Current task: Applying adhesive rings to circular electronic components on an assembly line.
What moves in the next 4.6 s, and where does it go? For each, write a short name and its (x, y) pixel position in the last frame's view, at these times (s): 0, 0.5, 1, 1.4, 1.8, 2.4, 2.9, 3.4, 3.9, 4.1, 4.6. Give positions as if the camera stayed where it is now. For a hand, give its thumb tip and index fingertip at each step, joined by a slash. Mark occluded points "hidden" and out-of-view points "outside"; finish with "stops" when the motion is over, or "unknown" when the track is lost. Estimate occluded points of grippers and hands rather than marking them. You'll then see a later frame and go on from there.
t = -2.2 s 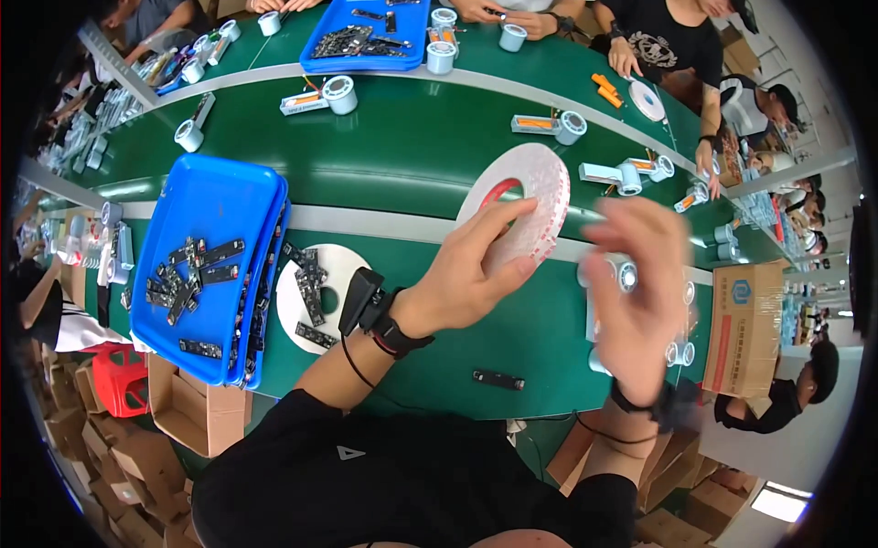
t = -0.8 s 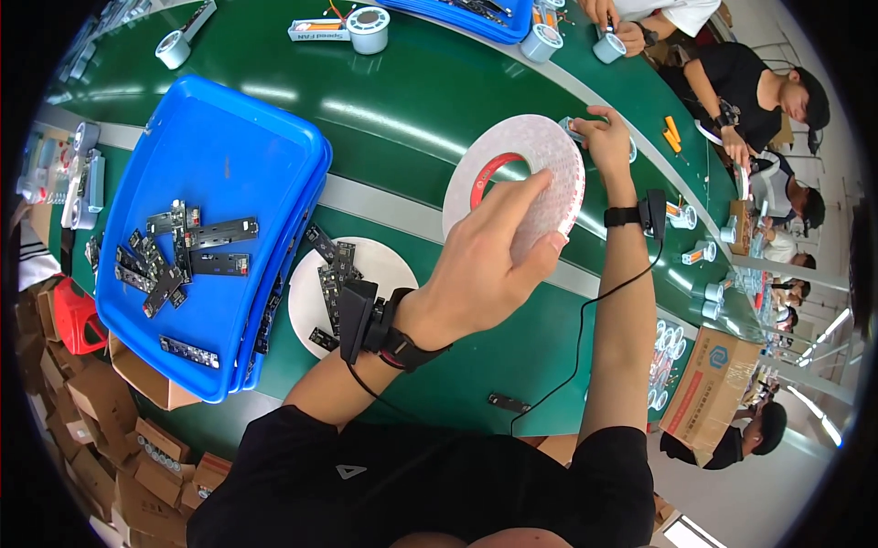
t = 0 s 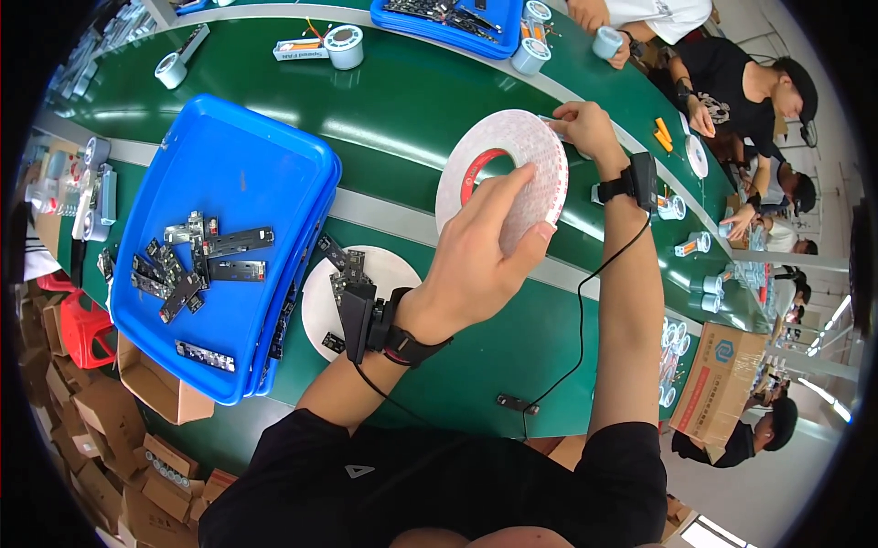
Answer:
white adhesive tape roll: (502, 184) (499, 184) (495, 184) (517, 186) (588, 292) (588, 289) (512, 223) (516, 225) (516, 210) (494, 194) (484, 174)
light blue fan housing: (554, 126) (551, 131) (585, 172) (618, 219) (563, 358) (600, 383) (600, 383) (600, 383) hidden hidden hidden
light blue fan housing: (599, 195) (599, 195) (599, 195) (599, 195) (599, 195) (599, 195) (599, 195) (560, 168) (562, 142) (521, 132) (535, 153)
left hand: (546, 231)/(524, 170) (546, 230)/(526, 172) (546, 228)/(527, 166) (533, 215)/(525, 160) (585, 324)/(594, 274) (589, 345)/(605, 279) (560, 282)/(554, 224) (550, 262)/(538, 210) (561, 251)/(547, 201) (541, 233)/(525, 181) (528, 208)/(513, 156)
right hand: (549, 123)/(560, 114) (536, 120)/(544, 117) (525, 117)/(519, 105) (635, 210)/(630, 196) (571, 385)/(584, 364) (601, 360)/(634, 342) (593, 203)/(612, 170) (579, 183)/(580, 163) (594, 191)/(596, 166) (546, 137)/(544, 124) (544, 191)/(546, 158)

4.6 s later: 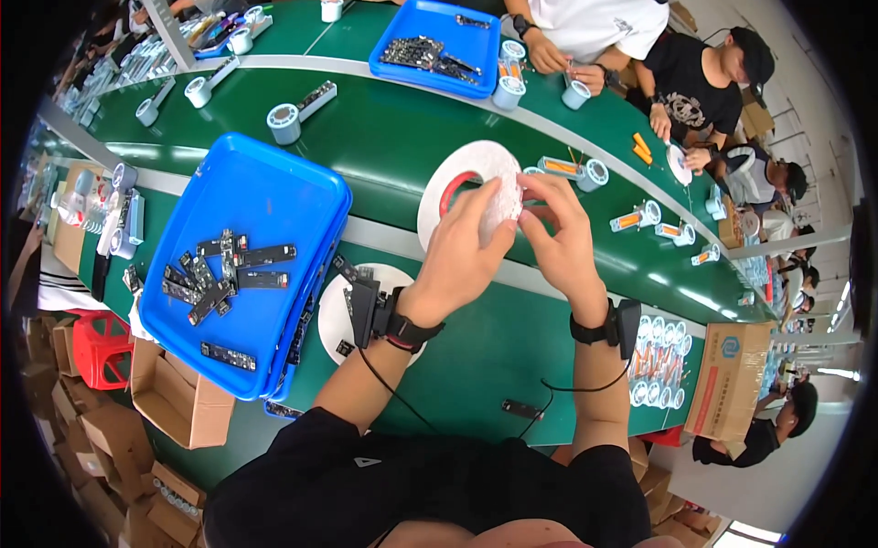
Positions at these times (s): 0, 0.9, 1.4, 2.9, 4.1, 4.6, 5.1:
white adhesive tape roll: (471, 199) (419, 184) (361, 150) (412, 171) (384, 160) (447, 175) (455, 193)
left hand: (509, 222)/(494, 182) (467, 203)/(457, 169) (377, 168)/(358, 129) (447, 206)/(434, 150) (409, 181)/(385, 140) (480, 220)/(467, 171) (485, 243)/(489, 184)
right hand: (523, 209)/(522, 181) (517, 214)/(545, 192) (443, 149)/(460, 141) (465, 207)/(468, 187) (478, 122)/(491, 110) (496, 219)/(500, 186) (504, 244)/(514, 233)

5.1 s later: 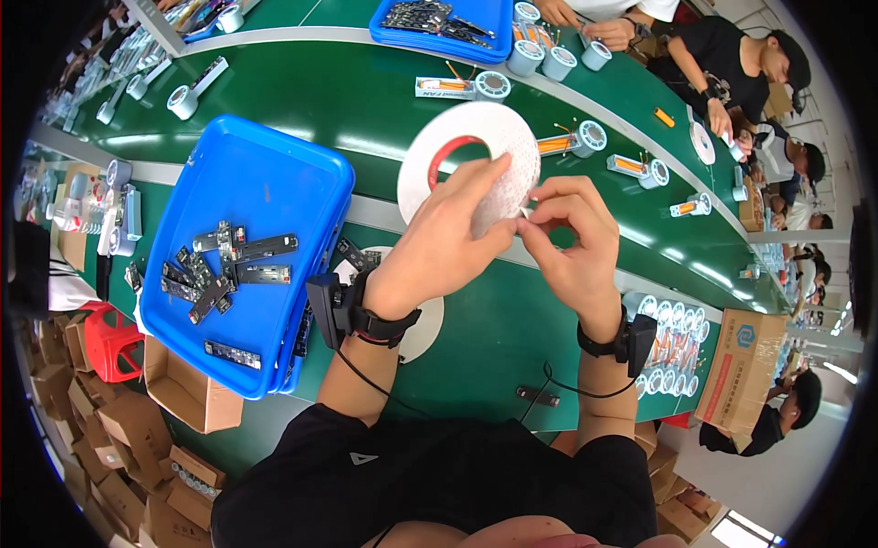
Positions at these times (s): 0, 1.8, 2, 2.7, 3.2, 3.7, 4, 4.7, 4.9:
white adhesive tape roll: (468, 167) (481, 164) (486, 174) (465, 170) (465, 166) (455, 157) (474, 172) (496, 189) (507, 207)
left hand: (502, 223)/(506, 157) (520, 225)/(509, 163) (520, 229)/(512, 169) (506, 206)/(491, 156) (509, 205)/(494, 149) (503, 194)/(484, 138) (518, 199)/(500, 149) (544, 240)/(538, 181) (544, 254)/(544, 192)
right hand: (523, 224)/(534, 213) (531, 226)/(539, 201) (536, 230)/(547, 219) (566, 123)/(578, 116) (550, 125)/(570, 111) (556, 123)/(566, 120) (546, 195)/(546, 167) (548, 247)/(557, 231) (553, 250)/(567, 236)

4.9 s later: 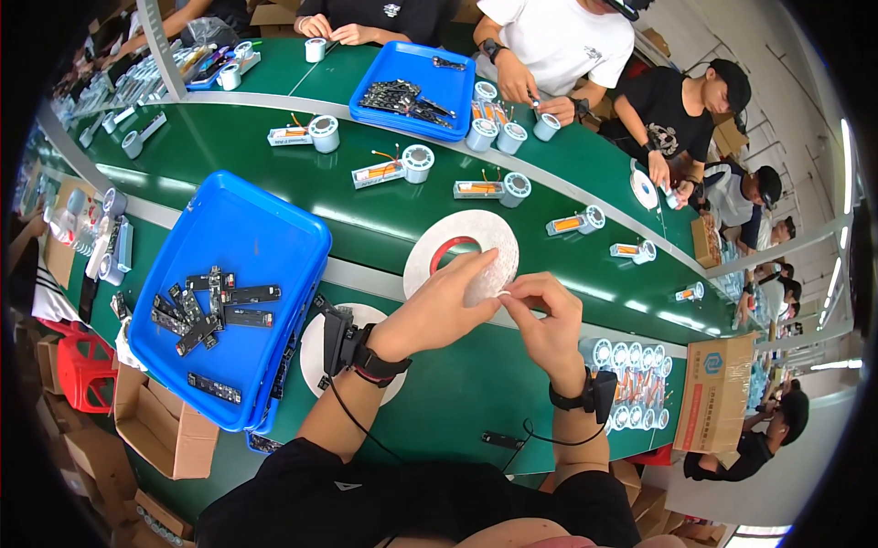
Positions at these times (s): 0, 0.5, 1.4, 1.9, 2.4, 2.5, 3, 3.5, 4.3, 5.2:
white adhesive tape roll: (461, 263) (441, 237) (433, 236) (435, 234) (442, 222) (442, 225) (429, 212) (506, 267) (494, 259) (500, 257)
light blue fan housing: (576, 222) (576, 222) (543, 209) (533, 209) (419, 198) (395, 197) (495, 331) (537, 398) (561, 414) (527, 405)
light blue fan housing: (494, 189) (494, 189) (494, 189) (494, 189) (494, 189) (395, 161) (521, 286) (576, 391) (559, 372) (581, 379)
left hand: (494, 301)/(493, 248) (470, 267)/(457, 221) (476, 273)/(463, 221) (482, 277)/(470, 219) (497, 277)/(474, 208) (491, 277)/(469, 207) (457, 260)/(433, 192) (520, 314)/(512, 241) stops
right hand: (503, 298)/(513, 284) (561, 217)/(577, 202) (557, 208)/(568, 195) (562, 209)/(556, 194) (444, 205)/(436, 180) (417, 189)/(409, 162) (503, 317)/(492, 302) (549, 403)/(547, 387) (558, 405)/(557, 401) (524, 389)/(549, 385)

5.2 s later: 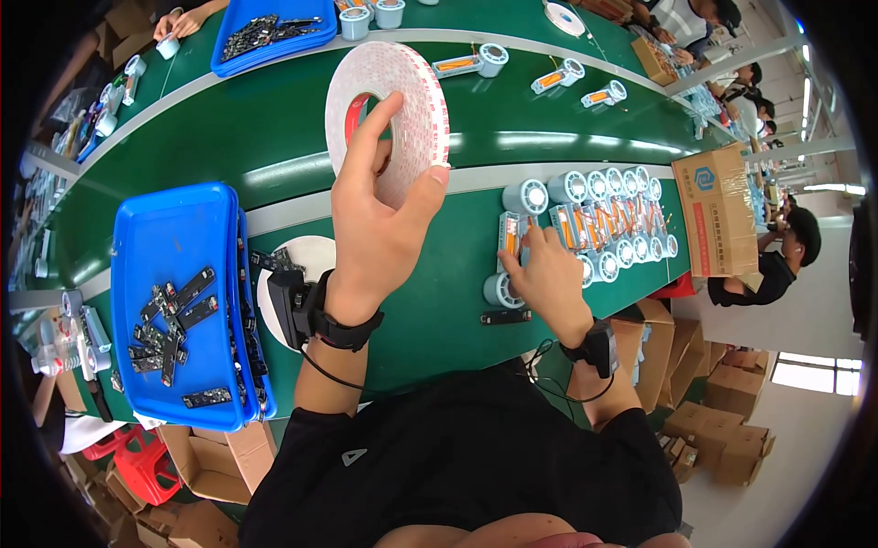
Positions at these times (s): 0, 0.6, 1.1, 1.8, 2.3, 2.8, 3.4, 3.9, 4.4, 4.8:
white adhesive tape roll: (387, 123) (400, 135) (428, 151) (407, 148) (302, 122) (287, 126) (280, 124) (332, 118) (354, 132) (329, 131)
light blue fan housing: (516, 277) (538, 273) stops
left hand: (436, 175)/(398, 102) (451, 187)/(425, 121) (473, 198)/(457, 133) (438, 173)/(419, 128) (326, 135)/(302, 109) (316, 138)/(291, 113) (314, 130)/(288, 106) (377, 144)/(341, 101) (399, 171)/(377, 111) (375, 158)/(352, 106)
right hand: (507, 261)/(532, 248) (530, 241)/(552, 222) (505, 202)/(514, 151) (452, 171)/(464, 147) (379, 61)/(398, 41) (366, 76)/(382, 53) (381, 62)/(392, 50) (397, 146)/(382, 112) (419, 166)/(422, 150) (481, 71)/(495, 51)

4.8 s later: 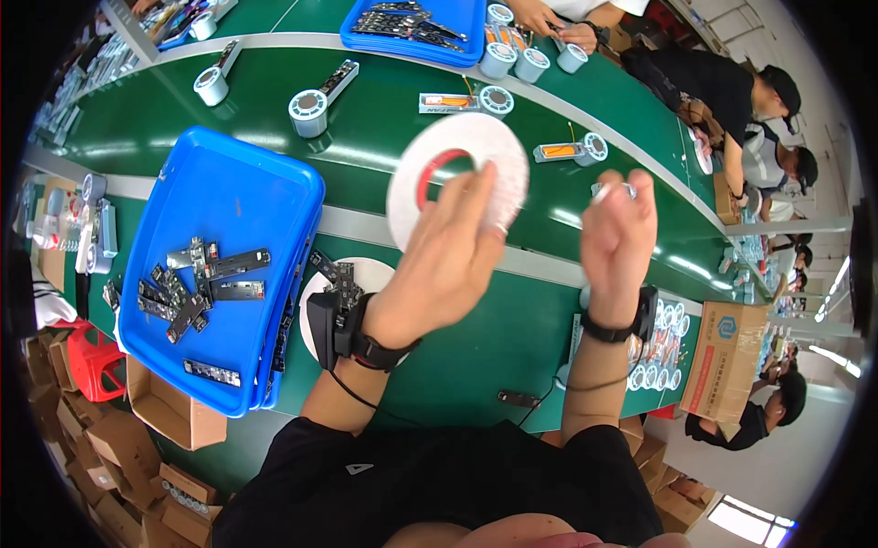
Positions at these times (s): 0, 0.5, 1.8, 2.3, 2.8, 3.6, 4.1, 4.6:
white adhesive tape roll: (458, 181) (442, 165) (484, 191) (465, 190) (459, 169) (449, 171) (458, 170) (459, 168)
light blue fan housing: (653, 209) (653, 209) (653, 209) (653, 209) (572, 162) (561, 159) (549, 158) (549, 158)
left hand: (493, 233)/(490, 166) (485, 221)/(469, 151) (514, 251)/(520, 185) (497, 232)/(500, 172) (494, 223)/(481, 158) (498, 226)/(483, 153) (499, 222)/(488, 151) (493, 224)/(480, 153)
right hand: (616, 194)/(630, 175) (535, 140)/(553, 128) (533, 255)/(548, 238) (642, 209)/(651, 195) (550, 157)/(567, 150) (589, 144)/(595, 140) (571, 167)/(566, 154) (518, 198)/(520, 175)

